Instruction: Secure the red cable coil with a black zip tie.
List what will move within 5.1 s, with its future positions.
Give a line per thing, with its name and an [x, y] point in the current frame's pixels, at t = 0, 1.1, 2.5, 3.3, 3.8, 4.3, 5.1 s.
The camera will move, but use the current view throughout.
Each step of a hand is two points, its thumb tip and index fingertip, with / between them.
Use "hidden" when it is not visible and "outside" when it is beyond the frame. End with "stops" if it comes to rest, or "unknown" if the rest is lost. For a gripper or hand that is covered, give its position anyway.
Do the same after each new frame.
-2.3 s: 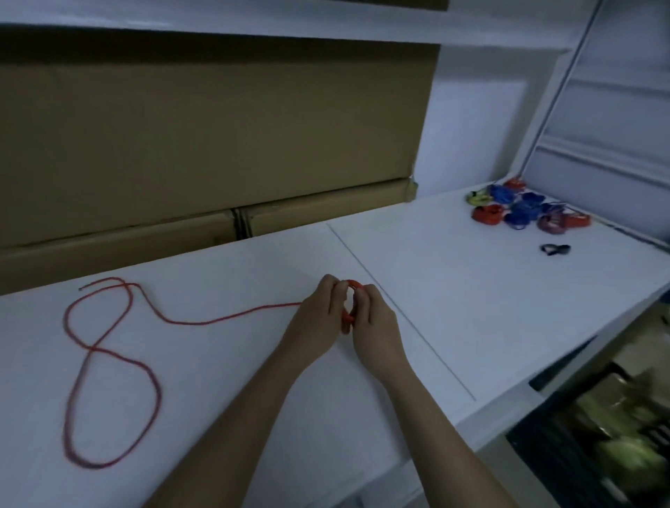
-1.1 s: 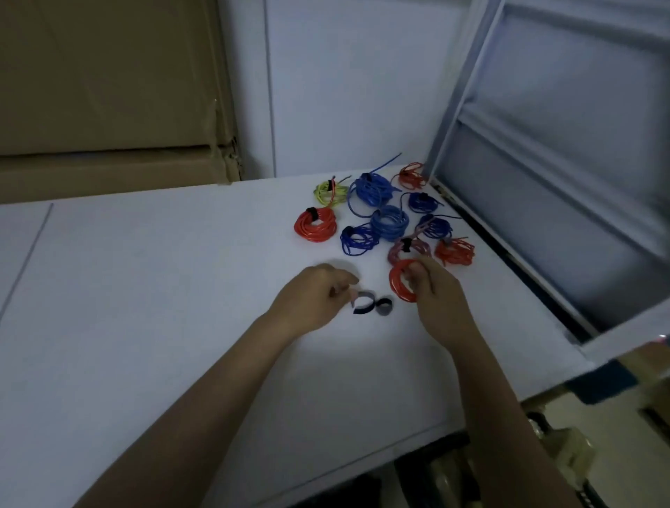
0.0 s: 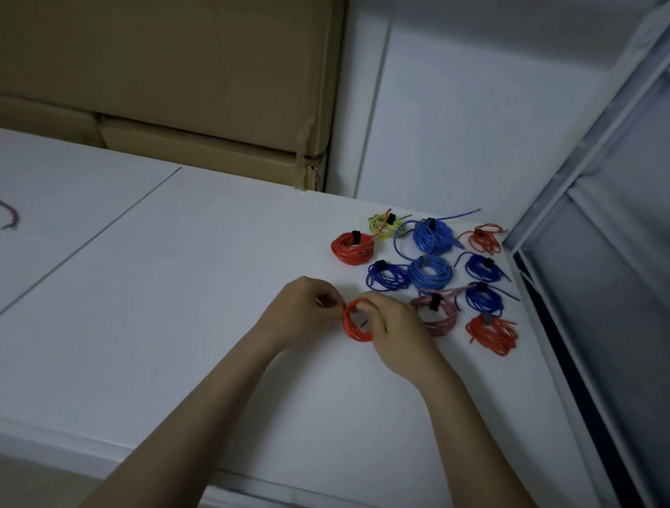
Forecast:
red cable coil: [361, 320] [390, 338] [376, 323] [380, 315] [374, 318] [380, 317] [371, 300]
black cable tie strap: hidden [360, 319] [370, 294] [385, 299] [379, 297] [384, 295] [377, 273]
left hand: [341, 307]/[344, 310] [363, 295]/[357, 312] [371, 280]/[375, 284] [373, 304]/[388, 280] [372, 298]/[387, 288] [377, 297]/[395, 292] [368, 278]/[391, 269]
right hand: [368, 307]/[352, 311] [397, 320]/[382, 331] [385, 303]/[366, 301] [392, 297]/[377, 303] [389, 299]/[380, 307] [399, 296]/[385, 266] [386, 290]/[381, 266]

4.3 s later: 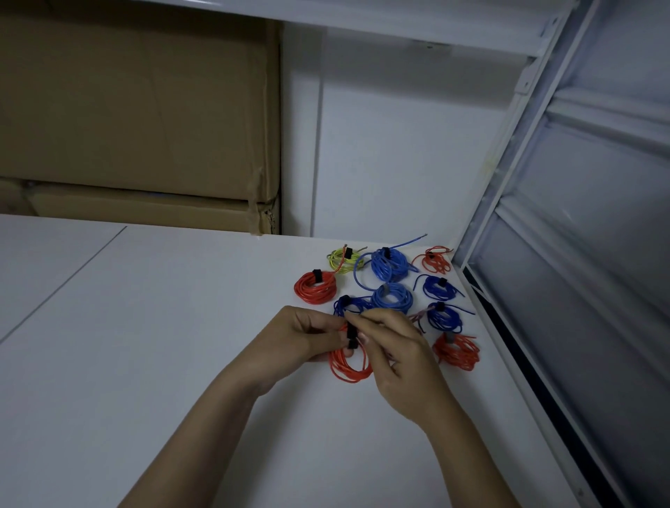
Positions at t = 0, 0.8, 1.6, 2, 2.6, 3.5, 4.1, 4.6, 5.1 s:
red cable coil: [351, 357] [340, 341] [354, 345] [352, 347] [359, 336] [358, 343] [361, 343] [355, 340] [377, 349]
black cable tie strap: [352, 334] [342, 314] [360, 312] [358, 322] [364, 314] [358, 321] [361, 312] [360, 309] [364, 329]
left hand: [345, 337]/[362, 330] [334, 319]/[354, 308] [345, 321]/[360, 317] [346, 326]/[340, 304] [353, 311]/[360, 304] [346, 340]/[358, 317] [362, 316]/[359, 303] [346, 316]/[352, 299] [372, 327]/[365, 317]
right hand: [366, 333]/[348, 305] [353, 329]/[344, 306] [361, 301]/[364, 302] [355, 307]/[364, 299] [363, 316]/[354, 304] [360, 322]/[350, 315] [370, 319]/[355, 311] [369, 320]/[351, 318] [380, 336]/[377, 321]

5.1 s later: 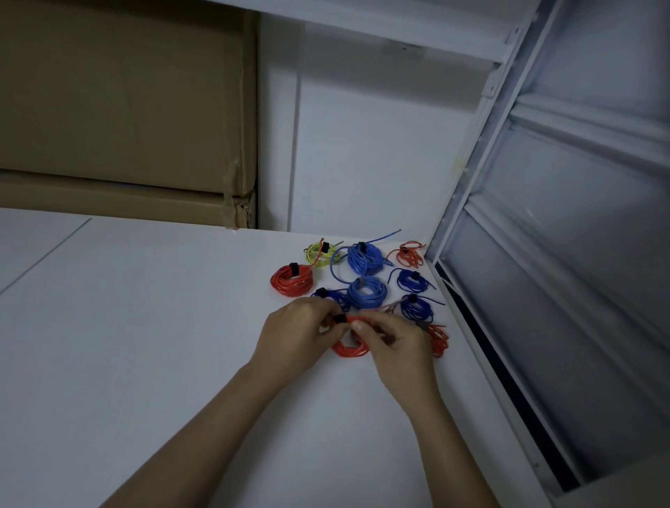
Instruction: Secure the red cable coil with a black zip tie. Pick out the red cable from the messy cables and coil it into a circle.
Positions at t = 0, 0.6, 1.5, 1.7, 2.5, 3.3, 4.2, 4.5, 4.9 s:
red cable coil: [352, 337] [373, 368] [408, 372] [402, 372] hidden hidden hidden hidden hidden
black cable tie strap: [339, 318] [369, 352] [400, 357] [401, 360] hidden hidden hidden hidden hidden
left hand: [348, 316]/[341, 307] [357, 336]/[355, 322] [359, 345]/[365, 330] [315, 351]/[315, 336] outside outside outside outside outside
right hand: [355, 325]/[352, 310] [390, 359]/[385, 360] [399, 370]/[415, 353] [388, 365]/[391, 355] outside outside outside outside outside

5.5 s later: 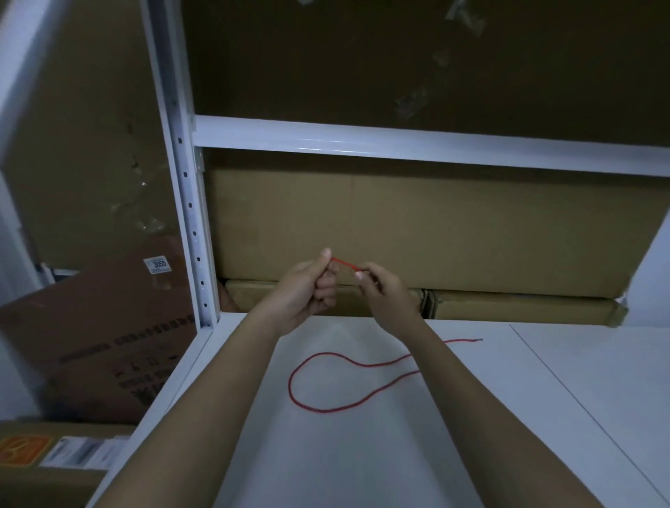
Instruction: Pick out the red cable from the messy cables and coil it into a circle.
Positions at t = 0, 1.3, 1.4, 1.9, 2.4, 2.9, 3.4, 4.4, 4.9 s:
long red cable: [356, 356] [324, 359] [306, 361] [335, 353] [299, 355] [319, 353] [365, 297] [327, 362] [310, 337]
left hand: [331, 251]/[337, 272] [286, 281]/[316, 283] [275, 278]/[302, 274] [309, 314]/[321, 340] [276, 280]/[297, 293] [298, 322]/[299, 342] [311, 254]/[301, 287] [319, 338]/[310, 358] [300, 312]/[283, 354]
right hand: [358, 273]/[353, 280] [309, 327]/[301, 324] [303, 343]/[294, 326] [343, 296]/[336, 301] [305, 322]/[290, 333] [319, 339]/[313, 341] [368, 282]/[356, 291] [321, 369]/[314, 368] [375, 344]/[358, 345]

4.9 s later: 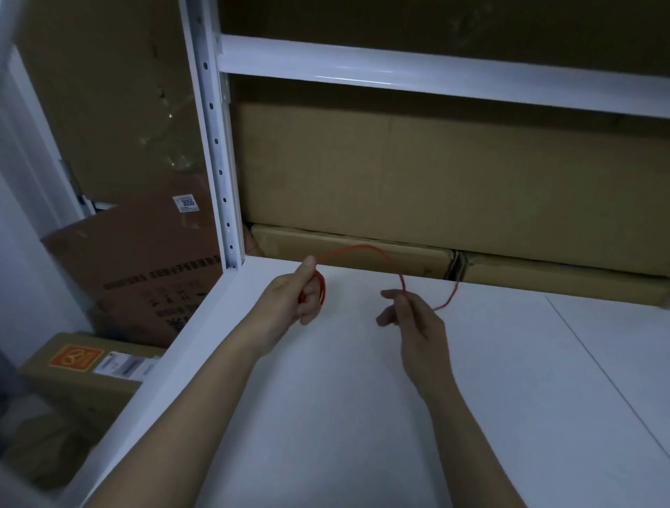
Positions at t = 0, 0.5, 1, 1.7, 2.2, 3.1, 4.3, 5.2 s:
long red cable: [330, 280] [296, 280] [354, 314] [314, 268] [323, 314] [312, 294] [370, 340] outside
left hand: [321, 257]/[302, 297] [274, 245]/[290, 257] [346, 295]/[348, 340] [296, 242]/[318, 265] [346, 314]/[314, 329] [303, 273]/[327, 282] [376, 304]/[359, 355] outside
right hand: [397, 298]/[380, 297] [356, 322]/[351, 317] [359, 308]/[357, 302] [354, 293]/[347, 306] [348, 326]/[342, 321] [346, 334]/[334, 312] [384, 332]/[367, 326] outside

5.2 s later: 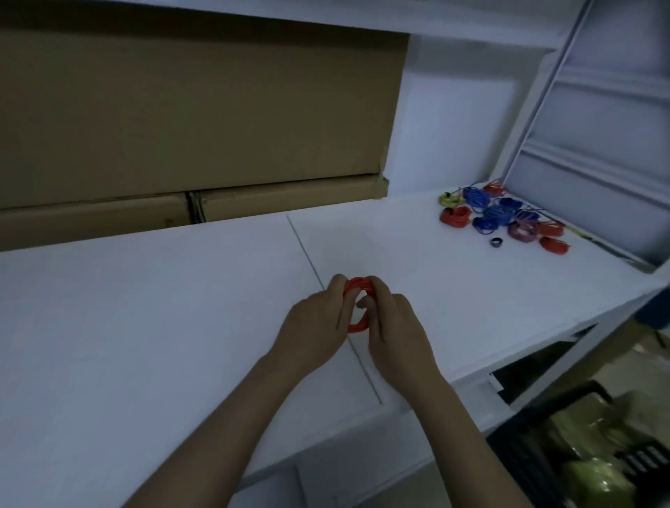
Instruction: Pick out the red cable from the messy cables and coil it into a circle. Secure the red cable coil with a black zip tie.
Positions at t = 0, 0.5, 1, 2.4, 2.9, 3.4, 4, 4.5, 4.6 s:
long red cable: [358, 304] [474, 271] [531, 241] [506, 231] [510, 232] [503, 237] [511, 234] stops
grey cable tie strap: [496, 242] [496, 242] [496, 242] [481, 225] [494, 222] [489, 228] [496, 226] stops
left hand: [351, 290]/[347, 295] [477, 253]/[468, 271] [524, 237]/[525, 241] [482, 224]/[486, 221] [495, 221]/[498, 220] [486, 227]/[497, 219] [498, 224]/[497, 220] [491, 230]/[504, 227] [493, 230]/[505, 226]
right hand: [361, 307]/[351, 278] [484, 258]/[468, 256] [538, 230]/[530, 227] [505, 217]/[497, 219] [506, 221]/[498, 213] [503, 226]/[489, 224] [513, 221]/[495, 218] stops

